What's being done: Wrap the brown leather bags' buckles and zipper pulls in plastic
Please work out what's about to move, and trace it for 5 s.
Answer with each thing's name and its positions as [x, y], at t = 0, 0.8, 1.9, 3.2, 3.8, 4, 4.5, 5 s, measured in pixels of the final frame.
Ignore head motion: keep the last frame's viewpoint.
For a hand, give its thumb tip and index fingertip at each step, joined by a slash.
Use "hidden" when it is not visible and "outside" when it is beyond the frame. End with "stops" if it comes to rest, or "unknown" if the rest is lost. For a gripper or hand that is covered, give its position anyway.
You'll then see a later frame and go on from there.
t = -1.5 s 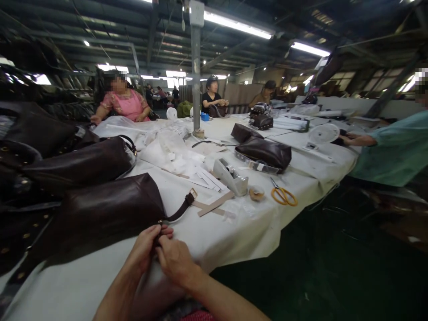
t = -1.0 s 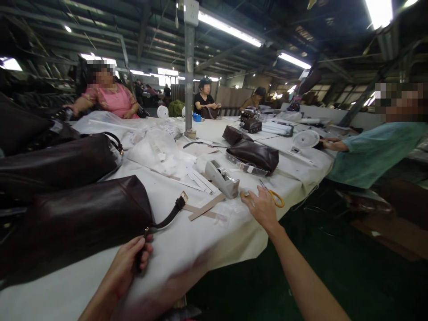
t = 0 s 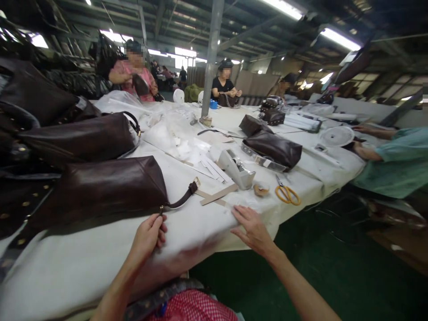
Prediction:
small clear plastic sleeve: [231, 214] [151, 291] [171, 252] hidden [166, 254] [156, 272] [147, 279] [150, 268]
left hand: [165, 218]/[166, 220] [157, 259]/[159, 268] [162, 252]/[166, 249] [266, 189]/[265, 183] [163, 246]/[167, 237] [159, 254]/[161, 260] [143, 264]/[141, 274] [151, 266]/[145, 276]
right hand: [233, 225]/[231, 212] [166, 298]/[154, 300] [182, 230]/[182, 236] [206, 215]/[202, 213] [169, 239]/[173, 245] [158, 246]/[163, 252] [154, 224]/[164, 227] [155, 222]/[158, 220]

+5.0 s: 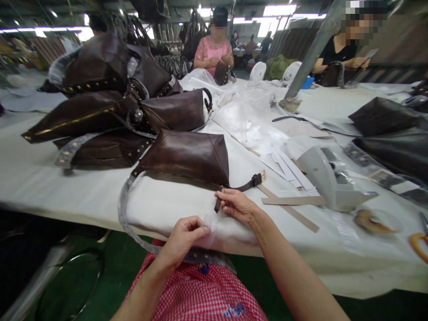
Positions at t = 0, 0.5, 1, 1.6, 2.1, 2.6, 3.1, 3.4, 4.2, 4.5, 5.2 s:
small clear plastic sleeve: [208, 232] [212, 228] [218, 228] [216, 230] [215, 226] [219, 214] [214, 216] [212, 209] [216, 203] stops
left hand: [209, 230]/[203, 235] [214, 226]/[207, 230] [220, 226]/[213, 230] [221, 225]/[211, 227] [221, 216]/[215, 222] [224, 205]/[217, 208] [222, 204]/[218, 208] [219, 198]/[218, 199] [223, 188]/[218, 191] [224, 193]/[221, 194] [220, 191]/[216, 193]
right hand: [215, 195]/[218, 195] [221, 192]/[221, 196] [220, 192]/[220, 197] [220, 193]/[220, 198] [220, 194]/[220, 197] [218, 193]/[227, 197] [229, 187]/[226, 168] [230, 188]/[222, 174] [227, 197]/[221, 197] [228, 197]/[223, 195] [221, 190]/[228, 194]

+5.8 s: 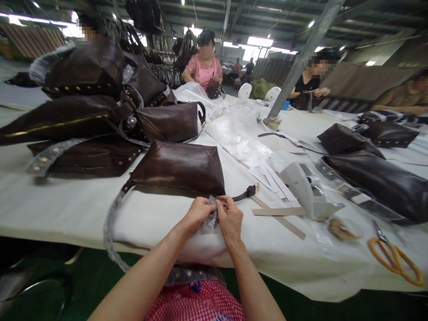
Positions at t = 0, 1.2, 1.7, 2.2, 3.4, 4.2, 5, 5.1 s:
brown leather bag with buckle strap: [179, 169] [181, 169] [178, 173] [174, 177] stops
small clear plastic sleeve: [211, 217] [214, 206] [199, 215] [188, 224] [193, 220] [198, 220] [190, 232] [190, 232]
left hand: [219, 208]/[218, 210] [215, 205]/[212, 203] [200, 220]/[194, 213] [195, 225]/[190, 220] [194, 219]/[195, 223] [199, 221]/[196, 224] [200, 220]/[204, 228] [202, 220]/[204, 226]
right hand: [219, 201]/[217, 199] [218, 197]/[219, 199] [214, 214]/[208, 210] [200, 218]/[199, 220] [204, 216]/[199, 222] [206, 215]/[205, 217] [201, 220]/[197, 222] [201, 220]/[198, 221]

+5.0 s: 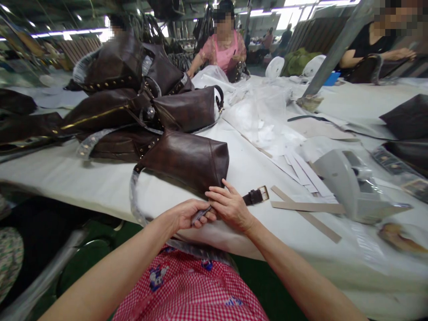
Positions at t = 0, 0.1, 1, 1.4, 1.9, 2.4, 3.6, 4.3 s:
brown leather bag with buckle strap: [187, 162] [187, 163] [176, 158] [183, 159] stops
small clear plastic sleeve: [201, 215] [201, 215] [201, 214] [203, 212] [204, 212] [212, 202] stops
left hand: [211, 205]/[214, 212] [212, 205]/[214, 211] [213, 207]/[213, 204] [213, 207]/[213, 201] [216, 207]/[214, 201] [217, 205]/[213, 203] [210, 207]/[212, 212] [207, 206]/[210, 212]
right hand: [212, 205]/[208, 206] [212, 205]/[209, 205] [234, 205]/[228, 196] outside/[427, 211] [393, 182]/[394, 189] unknown

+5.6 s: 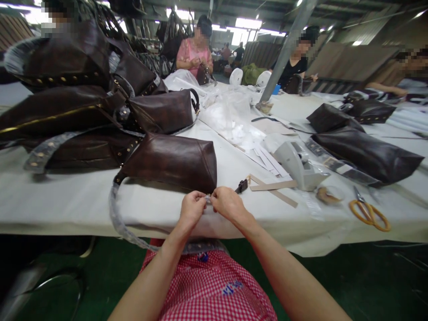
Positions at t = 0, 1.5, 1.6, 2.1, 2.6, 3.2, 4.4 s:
brown leather bag with buckle strap: [171, 163] [172, 164] [173, 164] [173, 164] [171, 166] [171, 160] [181, 154]
small clear plastic sleeve: [208, 200] [209, 202] [209, 201] [208, 203] [202, 215] [212, 191] [212, 191]
left hand: [206, 201]/[208, 200] [207, 202]/[208, 200] [207, 201]/[206, 197] [206, 201]/[201, 196] [207, 205]/[201, 201] [189, 189]/[204, 177] [208, 187]/[212, 186]
right hand: [215, 199]/[213, 205] [207, 198]/[212, 203] [207, 197]/[212, 202] [207, 194]/[210, 199] [206, 197]/[204, 205] [234, 188]/[236, 191] [238, 198]/[229, 186]

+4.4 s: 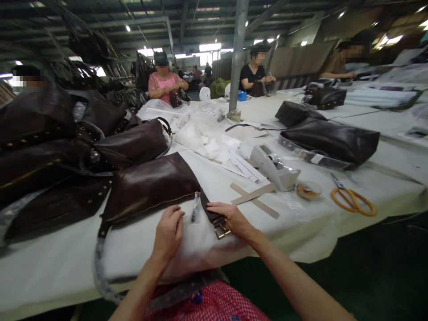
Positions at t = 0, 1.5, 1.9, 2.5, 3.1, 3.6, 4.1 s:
larger clear plastic sleeve: hidden hidden [221, 152] [220, 160] [185, 289] [177, 297] [183, 304]
right hand: [217, 221]/[205, 211] [222, 157]/[221, 158] [222, 158]/[221, 159] [224, 172]/[225, 175] outside [205, 291]/[197, 287] [195, 280]/[200, 282]

